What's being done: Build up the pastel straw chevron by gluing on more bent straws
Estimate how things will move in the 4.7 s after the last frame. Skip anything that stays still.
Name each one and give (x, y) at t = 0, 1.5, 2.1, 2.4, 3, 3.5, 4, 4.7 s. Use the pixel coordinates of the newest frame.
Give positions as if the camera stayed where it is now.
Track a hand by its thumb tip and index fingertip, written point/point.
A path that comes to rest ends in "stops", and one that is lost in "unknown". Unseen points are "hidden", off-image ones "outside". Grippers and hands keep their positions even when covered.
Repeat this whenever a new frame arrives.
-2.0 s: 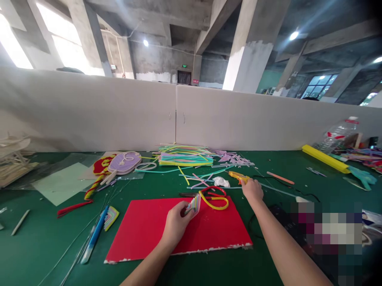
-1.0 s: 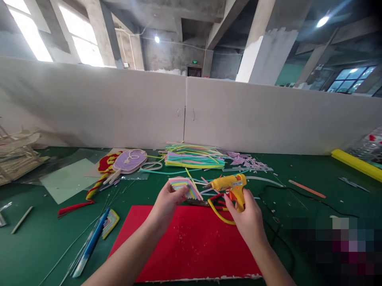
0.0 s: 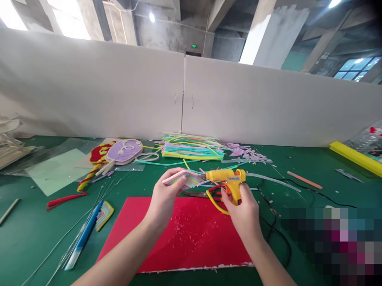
pastel striped straw chevron: (190, 178) (190, 178) (187, 176) (186, 175) (183, 172) (191, 178) (198, 187) (199, 189)
left hand: (189, 175)/(185, 173) (187, 173)/(183, 173) (183, 171)/(179, 170) (181, 170)/(178, 169) (178, 167)/(174, 166) (186, 171)/(182, 171) (195, 179)/(191, 179) (197, 183)/(193, 182)
right hand: (226, 190)/(230, 189) (230, 190)/(229, 188) (230, 191)/(230, 188) (230, 190)/(230, 188) (231, 190)/(231, 188) (228, 189)/(234, 190) (217, 195)/(212, 189) (214, 198)/(210, 193)

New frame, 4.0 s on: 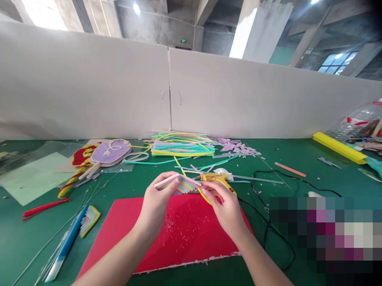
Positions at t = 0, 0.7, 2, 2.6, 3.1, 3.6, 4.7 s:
pastel striped straw chevron: (186, 184) (187, 186) (186, 187) (176, 219) (169, 228) stops
left hand: (182, 176)/(179, 176) (184, 180)/(181, 179) (182, 181)/(180, 180) (173, 212)/(159, 199) (184, 253)/(179, 224) (185, 257)/(180, 226) unknown
right hand: (205, 191)/(200, 185) (203, 194)/(198, 189) (202, 194)/(198, 188) (196, 218)/(191, 219) (195, 226)/(189, 221) (195, 229)/(188, 226) (195, 231)/(187, 227)

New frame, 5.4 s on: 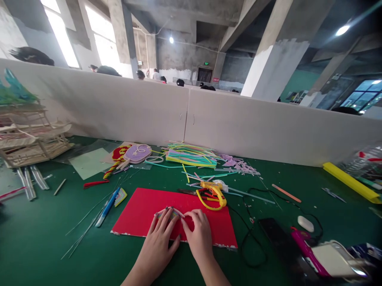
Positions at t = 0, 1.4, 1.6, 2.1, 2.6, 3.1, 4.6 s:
yellow hot glue gun: (214, 189) (214, 189) (214, 189) (216, 189) (227, 181) (230, 187) (230, 187)
left hand: (175, 233)/(181, 215) (172, 227)/(171, 209) (172, 228)/(172, 210) (176, 232)/(173, 210) (178, 233)/(174, 211) (179, 233)/(175, 211) (171, 211)/(173, 214)
right hand: (187, 220)/(185, 217) (185, 218)/(185, 217) (191, 213)/(190, 215) (220, 195)/(223, 193) (231, 191)/(232, 191) (207, 198)/(210, 187) (191, 199)/(190, 197)

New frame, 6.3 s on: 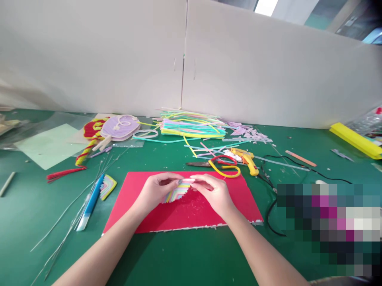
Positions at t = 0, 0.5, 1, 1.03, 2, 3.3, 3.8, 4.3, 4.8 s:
pastel striped straw chevron: (178, 190) (178, 191) (181, 190) (180, 190) (185, 187) (185, 187) (185, 187) (185, 187) (189, 188)
left hand: (181, 181)/(183, 181) (182, 181)/(183, 180) (182, 182)/(183, 181) (182, 182)/(184, 180) (174, 178)/(176, 179) (159, 175)/(168, 172) (161, 176)/(169, 171) (164, 176)/(172, 173) (179, 183)/(180, 185)
right hand: (193, 185)/(191, 180) (194, 185)/(190, 182) (187, 191)/(187, 177) (188, 190)/(187, 177) (201, 176)/(201, 178) (195, 136)/(195, 139) (201, 157)/(201, 158) (217, 167)/(213, 162) (199, 173)/(196, 170)

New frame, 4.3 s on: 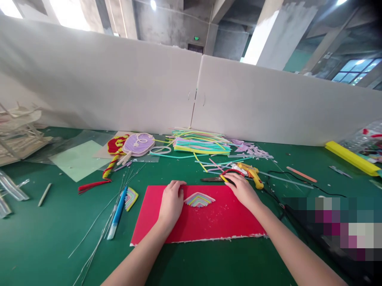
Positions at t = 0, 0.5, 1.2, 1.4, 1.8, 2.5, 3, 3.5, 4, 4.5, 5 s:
pastel striped straw chevron: (199, 199) (204, 200) (201, 179) (200, 180) (199, 191) stops
pale green straw: hidden hidden hidden hidden hidden hidden hidden hidden (215, 156) (226, 200) (207, 197)
light blue straw: hidden hidden hidden hidden hidden hidden hidden (225, 140) (224, 150) stops
left hand: (181, 189)/(187, 186) (196, 196)/(196, 197) (193, 187)/(191, 181) (192, 187)/(190, 181) (183, 185)/(184, 185) (182, 185)/(184, 185) (181, 185)/(184, 185) (181, 185)/(184, 184) (180, 184)/(184, 184) (182, 185)/(187, 183) (199, 196)/(200, 200)
right hand: (227, 181)/(222, 177) (213, 186)/(209, 184) (204, 184)/(203, 180) (208, 182)/(208, 179) (222, 175)/(221, 176) (220, 161)/(220, 163) (222, 158)/(221, 162) (228, 142)/(225, 143) (228, 149)/(229, 150) (215, 196)/(213, 198) (212, 200)/(210, 200)

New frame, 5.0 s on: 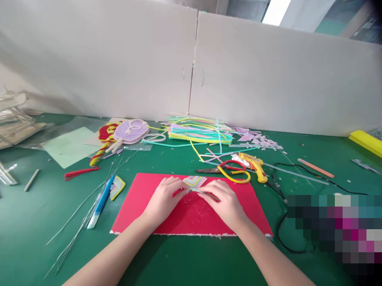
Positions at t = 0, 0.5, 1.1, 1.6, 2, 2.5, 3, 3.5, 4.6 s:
pale green straw: (198, 190) (197, 190) (197, 207) (203, 218) (202, 211) (201, 198) (200, 199) stops
left hand: (188, 189)/(190, 192) (189, 191)/(188, 191) (196, 206)/(194, 212) (199, 219)/(203, 222) (199, 210)/(201, 212) (181, 179)/(185, 172) (186, 182)/(191, 174) (177, 181)/(184, 173) (195, 200)/(199, 201)
right hand: (203, 194)/(200, 193) (207, 191)/(204, 191) (201, 205)/(197, 207) (210, 215)/(206, 215) (207, 208)/(205, 209) (211, 196)/(205, 199) (206, 197)/(202, 199) stops

